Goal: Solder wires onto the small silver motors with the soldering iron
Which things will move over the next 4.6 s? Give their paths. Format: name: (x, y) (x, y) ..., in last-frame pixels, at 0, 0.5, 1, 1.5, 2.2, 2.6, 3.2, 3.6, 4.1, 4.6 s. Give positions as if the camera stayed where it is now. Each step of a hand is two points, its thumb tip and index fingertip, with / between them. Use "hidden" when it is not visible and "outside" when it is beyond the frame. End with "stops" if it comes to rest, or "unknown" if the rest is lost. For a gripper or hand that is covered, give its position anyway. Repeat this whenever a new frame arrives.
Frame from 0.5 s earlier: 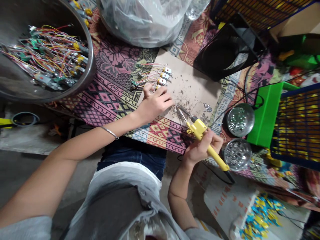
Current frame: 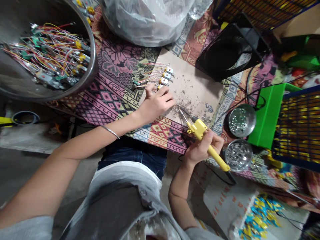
yellow soldering iron: (200, 129) (199, 129) (200, 130) (198, 130) (198, 130) (199, 131) (202, 131) (202, 130) (206, 133) (208, 133)
right hand: (212, 132)/(207, 137) (210, 134)/(205, 138) (214, 135)/(207, 140) (211, 133)/(206, 139) (211, 134)/(205, 138) (211, 135)/(206, 139) (214, 136)/(207, 145) (217, 135)/(208, 143) (222, 136)/(212, 137) (225, 138)/(215, 135)

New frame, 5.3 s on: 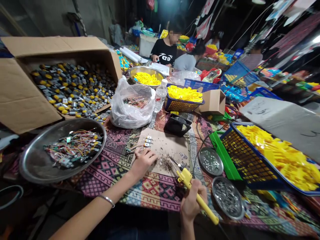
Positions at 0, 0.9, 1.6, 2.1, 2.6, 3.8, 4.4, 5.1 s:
yellow soldering iron: (186, 178) (185, 179) (187, 178) (184, 176) (179, 177) (181, 180) (183, 180) (188, 180)
right hand: (196, 181)/(193, 188) (197, 181)/(191, 180) (197, 181)/(194, 181) (194, 179)/(191, 178) (187, 179)/(184, 181) (189, 182)/(188, 188) (191, 183)/(188, 184) (199, 184)/(195, 184)

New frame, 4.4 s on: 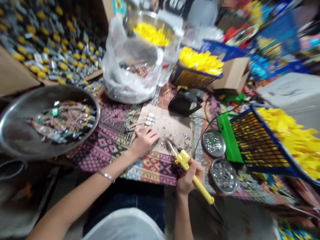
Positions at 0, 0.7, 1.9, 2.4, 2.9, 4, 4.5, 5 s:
yellow soldering iron: (184, 159) (188, 160) (193, 160) (193, 161) (192, 161) (188, 164) (188, 163) (189, 162)
left hand: (155, 137)/(157, 138) (154, 138)/(158, 138) (154, 134)/(155, 136) (141, 134)/(141, 135) (140, 142)/(145, 141) (152, 146)/(154, 145) (157, 145)/(158, 147) (157, 146)/(158, 147)
right hand: (192, 163)/(189, 164) (200, 165)/(194, 163) (206, 163)/(200, 162) (205, 164)/(200, 163) (205, 164)/(200, 164) (200, 169)/(195, 173) (200, 164)/(196, 170) (200, 163)/(196, 166)

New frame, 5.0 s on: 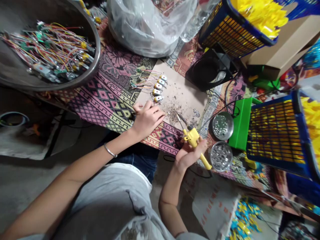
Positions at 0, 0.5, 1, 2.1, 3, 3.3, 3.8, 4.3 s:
yellow soldering iron: (193, 137) (192, 137) (194, 137) (186, 136) (188, 138) (187, 137) (196, 140) (193, 139)
left hand: (163, 114)/(164, 116) (164, 113)/(163, 117) (164, 114)/(161, 118) (164, 113)/(163, 118) (163, 113)/(162, 117) (163, 113)/(161, 117) (151, 115)/(154, 102) (143, 104)/(144, 110)
right hand: (205, 140)/(199, 143) (205, 140)/(198, 145) (206, 143)/(200, 145) (193, 139)/(192, 143) (197, 143)/(193, 146) (197, 143)/(194, 146) (208, 146)/(202, 149) (205, 144)/(198, 144)

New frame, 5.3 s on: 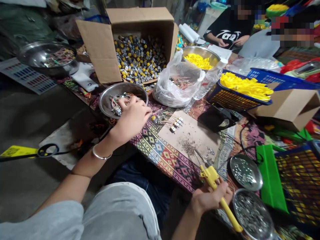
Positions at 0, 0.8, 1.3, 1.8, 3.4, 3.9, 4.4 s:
yellow soldering iron: (211, 177) (211, 175) (211, 174) (212, 174) (220, 181) (224, 181) (229, 181)
left hand: (151, 111)/(150, 116) (136, 84)/(133, 90) unknown
right hand: (225, 182)/(220, 186) (225, 178)/(221, 184) (225, 178)/(220, 182) (227, 179)/(220, 179) (236, 191)/(229, 191) unknown

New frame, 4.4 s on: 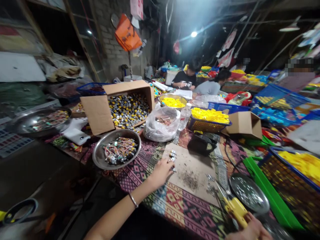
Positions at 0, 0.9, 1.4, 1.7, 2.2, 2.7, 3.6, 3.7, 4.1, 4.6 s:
yellow soldering iron: (238, 209) (239, 214) (240, 216) (239, 215) (237, 214) (246, 218) (256, 221) (258, 222) (250, 219) (251, 220)
small silver motor with wires: (174, 170) (167, 169) stops
small silver motor with wires: (170, 160) (170, 164) (170, 164) (169, 159) (168, 152) (167, 157) stops
left hand: (172, 172)/(175, 169) (166, 168)/(167, 163) (170, 164)/(168, 163) (169, 161)/(169, 161) (167, 152)/(167, 149) (184, 169)/(186, 169) (204, 171)/(204, 171) (204, 172)/(203, 172) (205, 174)/(204, 174) (205, 175)/(205, 175)
right hand: (253, 217)/(248, 215) (260, 225)/(254, 225) (261, 225)/(254, 225) (260, 224)/(253, 224) (260, 223)/(252, 221) (269, 230)/(260, 228) (281, 236)/(272, 236) (282, 236)/(274, 236) (274, 232)/(265, 232) (273, 231)/(267, 233)

